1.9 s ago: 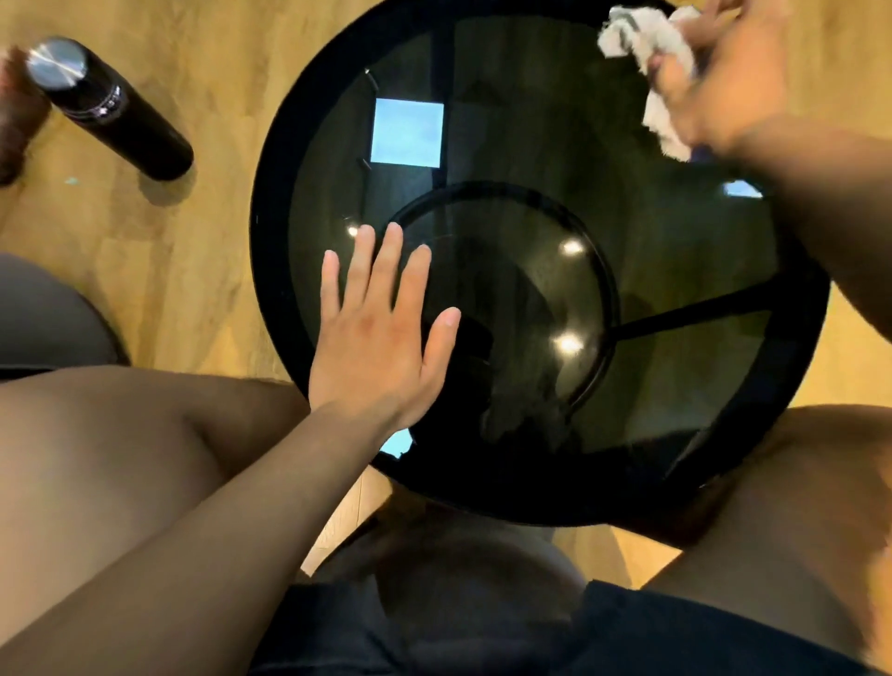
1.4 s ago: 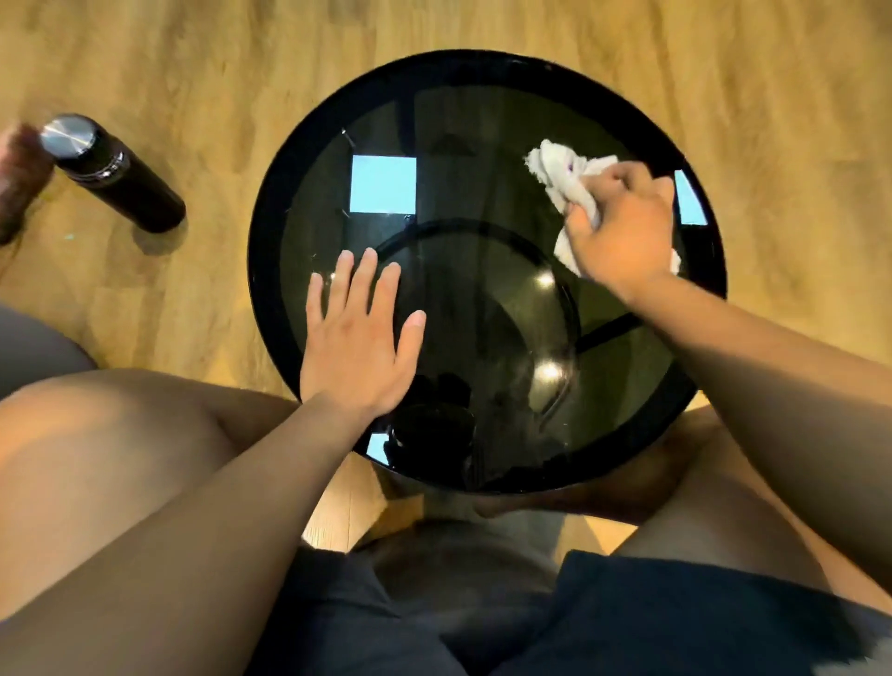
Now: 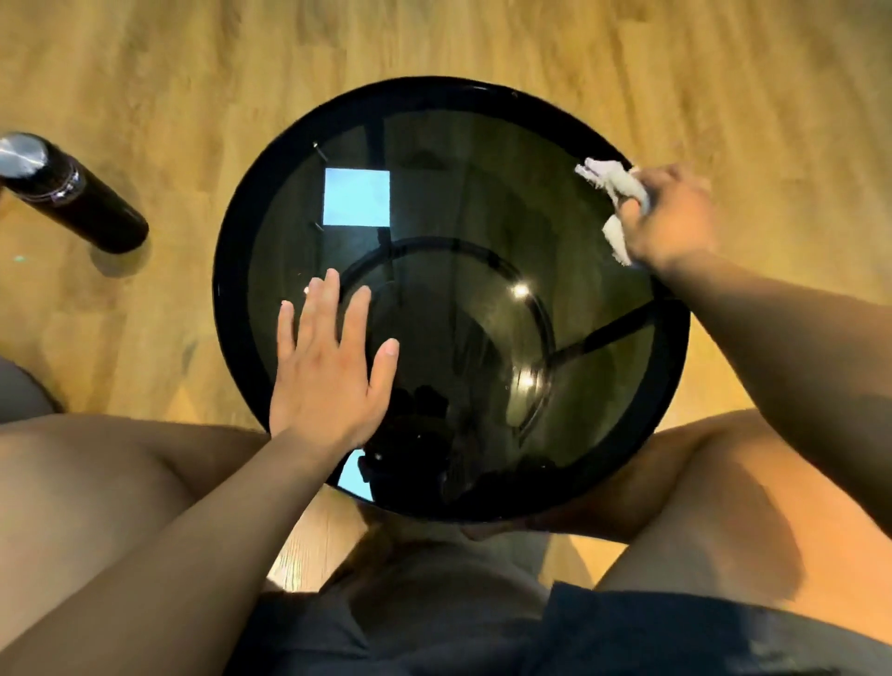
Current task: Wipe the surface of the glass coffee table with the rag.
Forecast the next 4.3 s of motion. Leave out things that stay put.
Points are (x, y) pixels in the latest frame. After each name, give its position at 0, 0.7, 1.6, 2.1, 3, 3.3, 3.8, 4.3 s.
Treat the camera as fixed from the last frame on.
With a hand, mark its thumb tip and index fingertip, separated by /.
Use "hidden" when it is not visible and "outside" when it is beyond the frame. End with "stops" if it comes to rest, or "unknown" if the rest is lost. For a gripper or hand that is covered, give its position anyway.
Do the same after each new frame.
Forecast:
white rag: (620, 202) (408, 440) (386, 424) (357, 282) (475, 483) (355, 357) (258, 126) (438, 471)
left hand: (384, 339)/(355, 291) (340, 359)/(317, 313) (290, 341)/(260, 298) (295, 338)/(238, 294) (302, 341)/(245, 296) (300, 339)/(243, 297) (312, 337)/(260, 291) (306, 333)/(262, 290)
right hand: (629, 199)/(628, 179) (423, 472)/(400, 437) (360, 444)/(346, 420) (262, 327)/(271, 321) (469, 527)/(441, 493) (304, 354)/(313, 332) (251, 122)/(268, 115) (435, 492)/(418, 452)

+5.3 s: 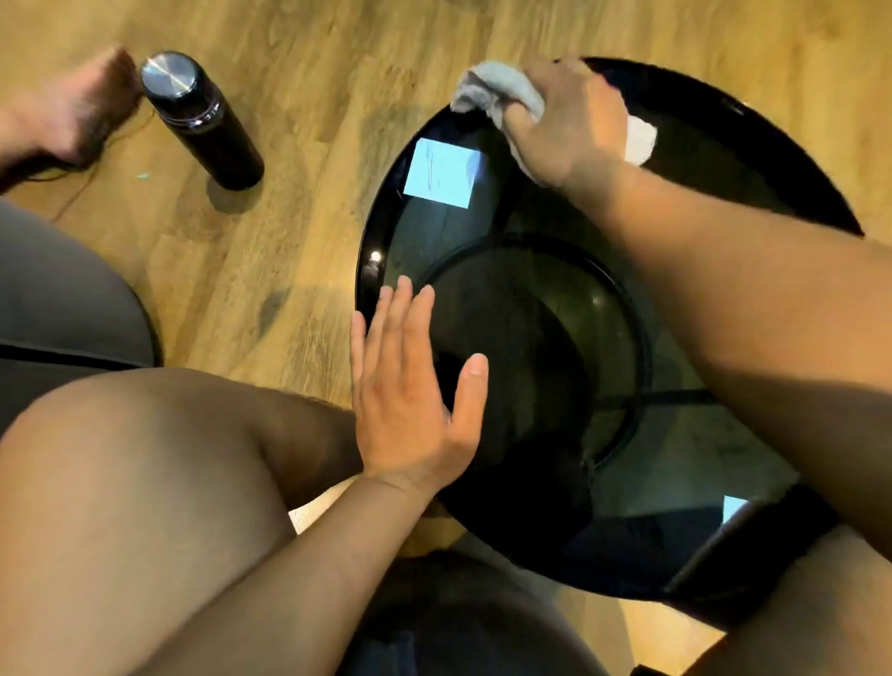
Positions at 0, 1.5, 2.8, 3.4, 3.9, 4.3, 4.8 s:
white rag: (519, 105) (606, 86) (675, 138) (594, 489) (610, 325) (642, 121) (755, 139)
right hand: (515, 110)/(523, 104) (601, 83)/(614, 86) (681, 131)/(682, 166) (579, 491)/(582, 457) (598, 312)/(594, 289) (644, 117)/(652, 116) (776, 145)/(776, 139)

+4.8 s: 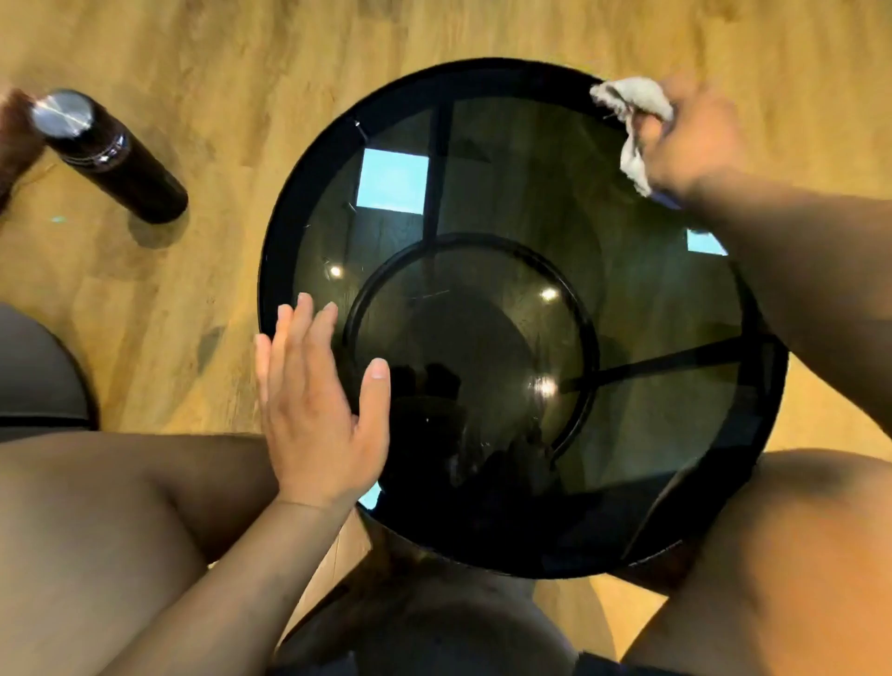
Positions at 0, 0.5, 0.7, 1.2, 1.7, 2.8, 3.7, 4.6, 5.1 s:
white rag: (638, 123) (468, 486) (528, 501) (494, 516) (543, 318) (706, 268) (569, 108) (610, 418) (690, 452)
left hand: (367, 358)/(329, 306) (365, 358)/(327, 303) (361, 360)/(330, 300) (344, 357)/(312, 297) (354, 356)/(310, 298) (367, 362)/(321, 307) (377, 371)/(331, 322) (361, 362)/(322, 311) (369, 357)/(331, 293)
right hand: (655, 126)/(659, 120) (453, 490)/(461, 451) (533, 506)/(524, 459) (374, 474)/(383, 430) (537, 316)/(561, 300) (699, 240)/(707, 225) (577, 77)/(585, 79) (580, 426)/(591, 391) (696, 444)/(692, 418)

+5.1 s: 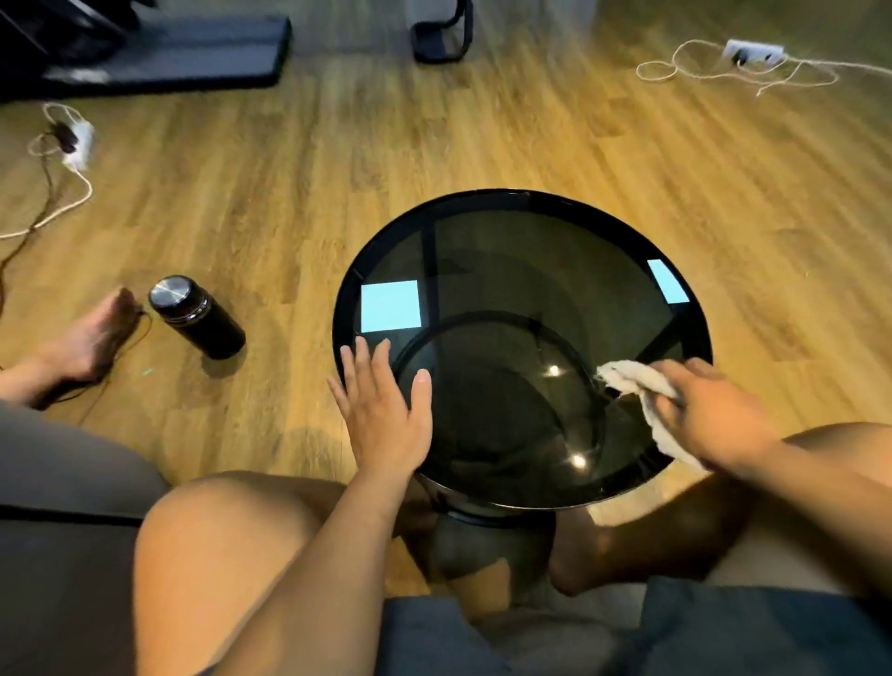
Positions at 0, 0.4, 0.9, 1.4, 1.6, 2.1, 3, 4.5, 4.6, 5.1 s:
white rag: (655, 397) (483, 451) (654, 326) (518, 372) (618, 276) (358, 295) (563, 432) (654, 354) (686, 336) (464, 370)
left hand: (416, 371)/(383, 341) (407, 365)/(372, 340) (400, 350)/(370, 326) (395, 353)/(374, 335) (397, 354)/(373, 337) (394, 354)/(366, 334) (394, 350)/(372, 335) (376, 343)/(359, 326) (376, 342)/(358, 325) (371, 344)/(351, 326)
right hand: (654, 388)/(649, 375) (447, 452)/(450, 426) (636, 305)/(642, 307) (516, 364)/(504, 350) (614, 256)/(615, 249) (363, 272)/(353, 261) (558, 434)/(557, 402) (655, 338)/(652, 327) (681, 314)/(682, 300) (489, 352)/(478, 334)

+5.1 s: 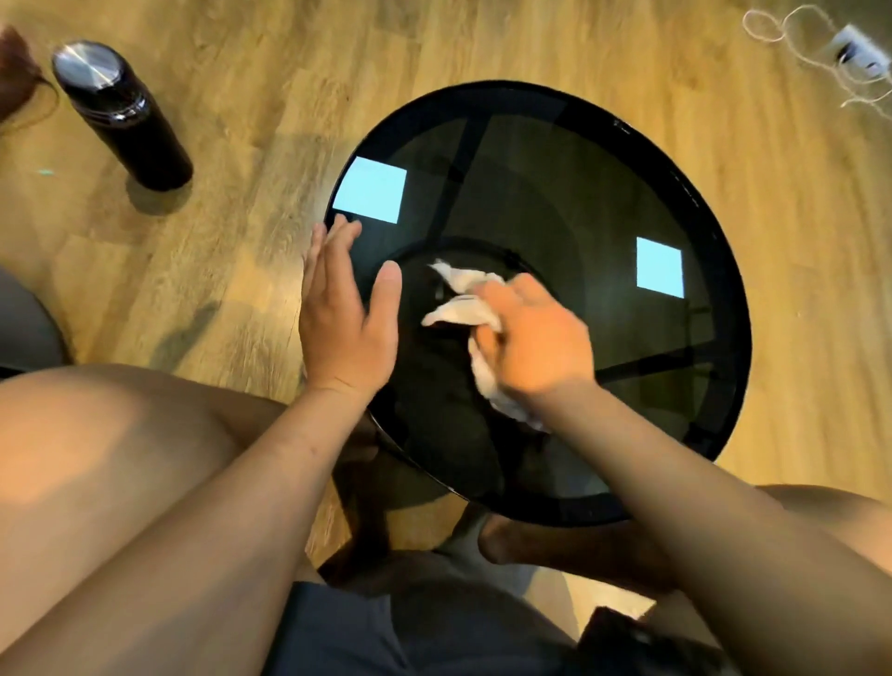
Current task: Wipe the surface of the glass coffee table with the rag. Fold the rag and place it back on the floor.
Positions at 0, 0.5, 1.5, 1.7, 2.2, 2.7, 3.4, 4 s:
white rag: (482, 328) (423, 262) (454, 243) (693, 260) (455, 117) (574, 465) (791, 540) (651, 504)
left hand: (383, 263)/(357, 223) (365, 257)/(340, 219) (370, 261)/(330, 227) (374, 264)/(329, 228) (363, 260)/(329, 226) (381, 284)/(357, 253) (818, 605)/(754, 515) (606, 474)/(593, 447)
right hand: (520, 317)/(513, 290) (415, 260)/(419, 244) (457, 224)/(454, 207) (706, 247)/(710, 239) (438, 109)/(431, 102) (578, 490)/(535, 448) outside/(798, 404) (734, 488)/(690, 419)

